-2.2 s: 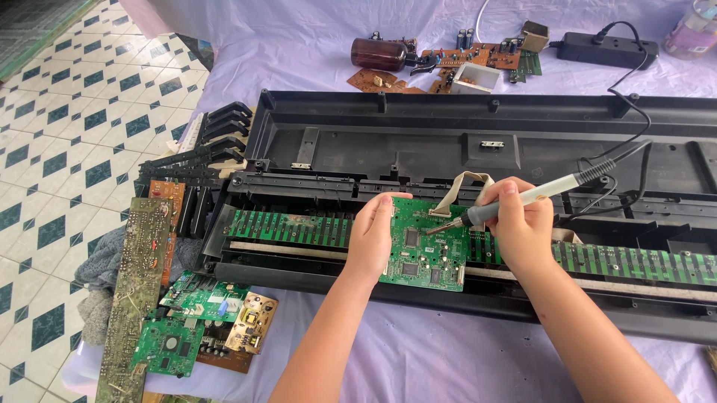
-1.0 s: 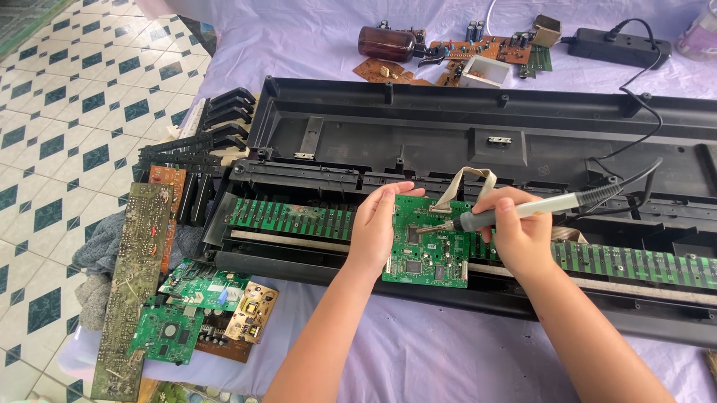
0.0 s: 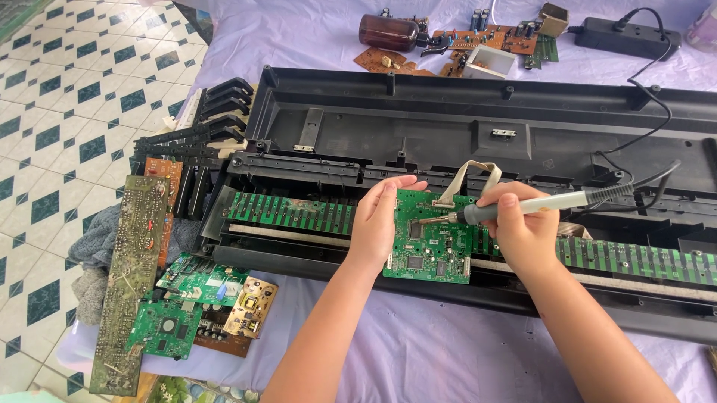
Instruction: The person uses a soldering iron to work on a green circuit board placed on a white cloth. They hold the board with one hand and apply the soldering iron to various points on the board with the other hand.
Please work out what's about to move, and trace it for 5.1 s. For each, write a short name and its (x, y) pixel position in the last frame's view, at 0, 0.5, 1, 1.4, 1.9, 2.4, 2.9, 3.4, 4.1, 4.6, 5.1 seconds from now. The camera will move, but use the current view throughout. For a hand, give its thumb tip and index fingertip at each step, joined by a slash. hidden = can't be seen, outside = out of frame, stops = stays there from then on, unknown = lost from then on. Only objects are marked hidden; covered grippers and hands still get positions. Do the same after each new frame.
grey and white soldering iron: (524, 206) (518, 208) (522, 205) (508, 209) (501, 212) (493, 217) (484, 226) (491, 219) (484, 222) (504, 209) (580, 232)
left hand: (389, 185)/(413, 181) (389, 185)/(413, 180) (388, 187)/(413, 181) (388, 188)/(411, 181) (386, 186)/(409, 178) (387, 186)/(409, 175) (386, 186)/(407, 176) (385, 189)/(406, 177) (383, 188)/(404, 177) (387, 189)/(407, 179) (413, 190)/(430, 186)
right hand: (507, 190)/(481, 205) (496, 193)/(476, 211) (505, 189)/(479, 205) (487, 195)/(466, 208) (478, 201)/(461, 213) (466, 210)/(453, 221) (456, 222)/(449, 235) (466, 214)/(453, 227) (460, 216)/(449, 230) (483, 194)/(464, 213) (572, 213)/(535, 230)

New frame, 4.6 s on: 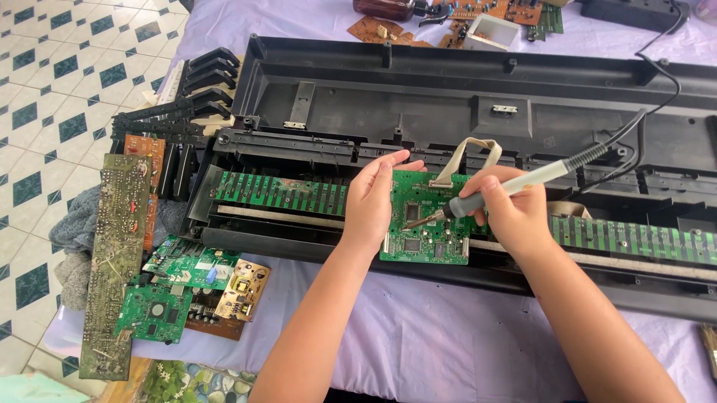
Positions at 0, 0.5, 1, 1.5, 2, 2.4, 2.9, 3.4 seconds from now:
green circuit board with ribbon cable: (427, 217) (441, 220) stops
grey and white soldering iron: (505, 189) (583, 212) (590, 219) (590, 221) (586, 218) (589, 214) (596, 216) (590, 217)
left hand: (383, 168)/(404, 158) (411, 170)/(429, 165) (407, 172)/(418, 166) stops
right hand: (484, 174)/(463, 193) (575, 193)/(535, 211) (583, 200)/(546, 219) (586, 196)/(538, 215) (575, 197)/(540, 225) (584, 195)/(544, 221) (591, 196)/(542, 217) (583, 198)/(535, 216)

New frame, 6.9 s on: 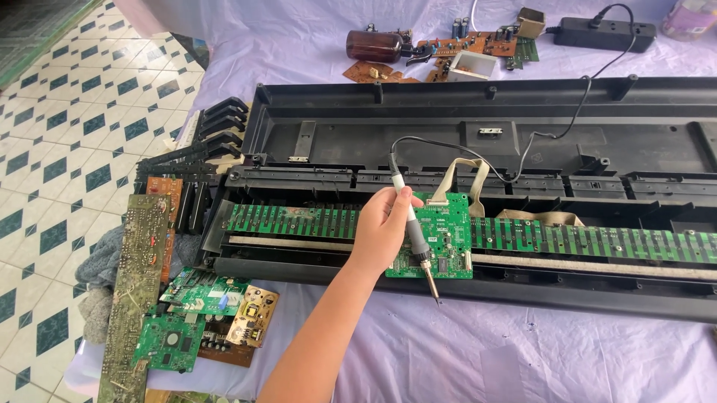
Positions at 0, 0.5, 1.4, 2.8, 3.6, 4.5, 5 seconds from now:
green circuit board with ribbon cable: (430, 235) (428, 237) (430, 240) (463, 223) stops
grey and white soldering iron: (412, 226) (412, 229) (587, 199) (611, 232) (568, 241) (551, 247) (547, 249)
left hand: (406, 192)/(422, 211) (405, 192)/(421, 211) (399, 203)/(416, 194) (442, 174)/(447, 189) (430, 172)/(446, 184) (428, 173)/(446, 184) (413, 167)/(445, 184)

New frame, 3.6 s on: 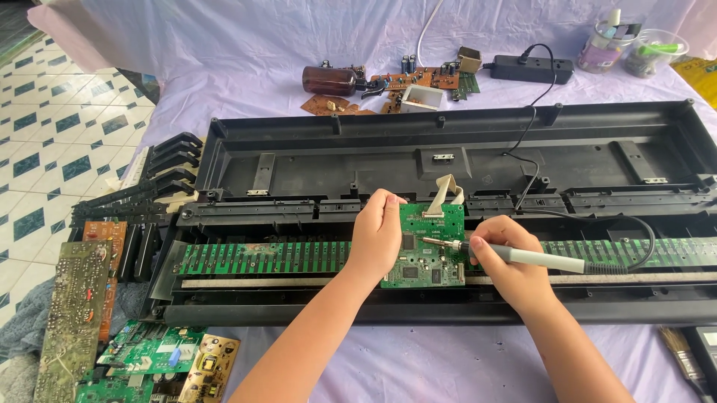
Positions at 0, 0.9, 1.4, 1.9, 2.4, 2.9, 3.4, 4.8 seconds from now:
grey and white soldering iron: (523, 256) (509, 263) (505, 265) (509, 270) (513, 259) (527, 254) (526, 254) (534, 255)
left hand: (391, 199)/(407, 210) (389, 200)/(406, 210) (374, 195)/(406, 209) stops
right hand: (472, 237)/(470, 241) (459, 250)/(455, 253) (462, 250)/(460, 246) (459, 252)/(457, 251) (463, 241)/(461, 241) (488, 225)/(483, 228) (486, 227)/(481, 229) (495, 225)/(487, 230)

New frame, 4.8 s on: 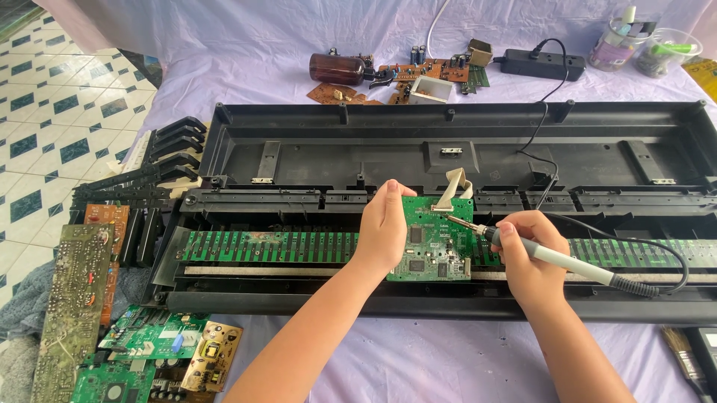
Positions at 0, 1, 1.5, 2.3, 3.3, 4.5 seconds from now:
right hand: (505, 222)/(497, 226) (506, 222)/(498, 228) (505, 222)/(498, 227) (505, 220)/(498, 226) (511, 220)/(502, 226) (490, 229)/(487, 230)

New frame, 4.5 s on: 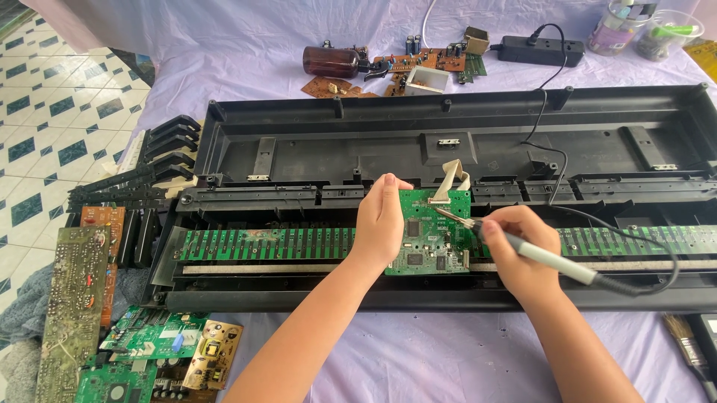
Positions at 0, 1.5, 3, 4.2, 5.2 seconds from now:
grey and white soldering iron: (532, 251) (578, 241) (568, 237) stops
right hand: (488, 221)/(485, 222) (549, 217)/(533, 248) (547, 212)/(520, 244) (553, 207)/(523, 239) (550, 205)/(520, 236)

